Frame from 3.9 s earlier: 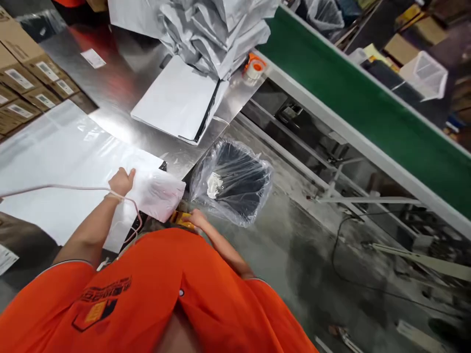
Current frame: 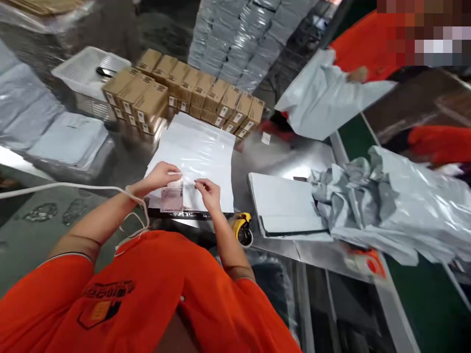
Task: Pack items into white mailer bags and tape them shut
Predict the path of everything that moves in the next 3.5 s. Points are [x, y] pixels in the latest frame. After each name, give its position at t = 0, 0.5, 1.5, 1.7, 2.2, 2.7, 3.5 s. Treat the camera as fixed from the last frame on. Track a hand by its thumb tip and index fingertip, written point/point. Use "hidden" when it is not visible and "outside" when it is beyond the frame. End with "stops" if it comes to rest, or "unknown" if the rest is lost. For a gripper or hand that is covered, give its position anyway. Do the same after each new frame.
printed shipping label: [173, 195] [170, 209] [167, 210] [167, 210] [172, 208] [182, 206] [178, 209]
left hand: [181, 176]/[180, 179] [190, 192]/[186, 196] [185, 196]/[183, 200] [184, 197]/[182, 200] [188, 196]/[186, 195] [190, 195]/[186, 197] [178, 197]/[170, 194]
right hand: [189, 181]/[192, 187] [189, 188]/[192, 193] [187, 193]/[191, 196] [186, 195]/[190, 196] [185, 192]/[192, 195] [185, 192]/[191, 195] [171, 211]/[176, 217]

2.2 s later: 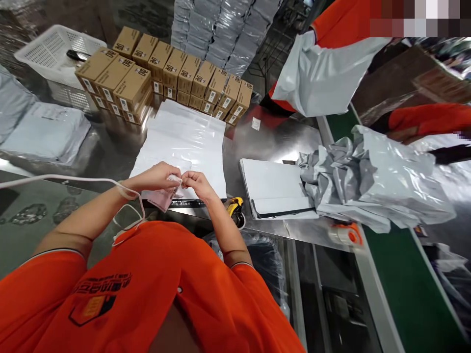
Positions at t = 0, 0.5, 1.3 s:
printed shipping label: [162, 195] [172, 192] [169, 200]
left hand: [179, 183]/[177, 183] [180, 182]/[177, 184] [169, 186]/[161, 183]
right hand: [175, 179]/[182, 182] [175, 179]/[182, 182] [164, 201]/[169, 206]

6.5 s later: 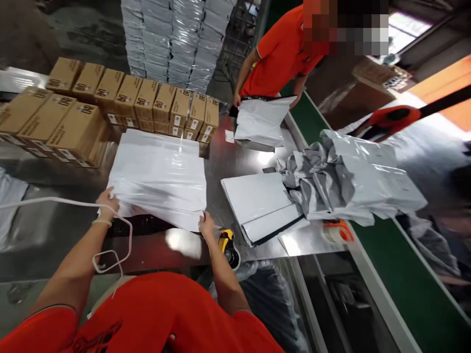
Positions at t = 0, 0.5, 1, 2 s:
stack of white mailer bags: [158, 178] [148, 186] [155, 176] [161, 185]
brown cardboard box: [77, 130] [77, 130] [77, 130] [27, 110]
right hand: [204, 220]/[204, 215] [194, 218]/[192, 209] [199, 198]/[196, 191] [185, 227]/[189, 219]

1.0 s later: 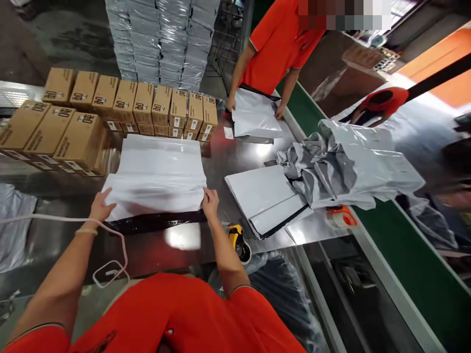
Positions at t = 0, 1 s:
stack of white mailer bags: [158, 179] [165, 188]
left hand: [117, 205]/[114, 194] [103, 152]/[71, 146]
right hand: [204, 197]/[200, 191] [193, 227]/[196, 219]

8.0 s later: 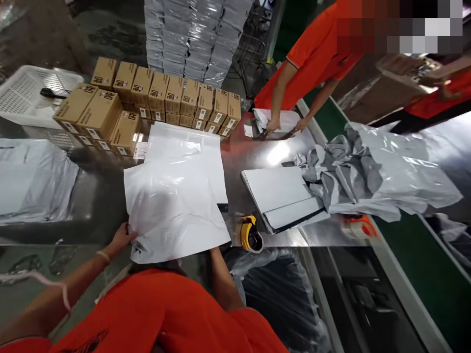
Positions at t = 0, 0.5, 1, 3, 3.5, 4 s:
white mailer bag: hidden [181, 217] [180, 214] [174, 203] [175, 209] [181, 200]
brown cardboard box: [125, 131] [125, 130] [138, 133] hidden hidden hidden

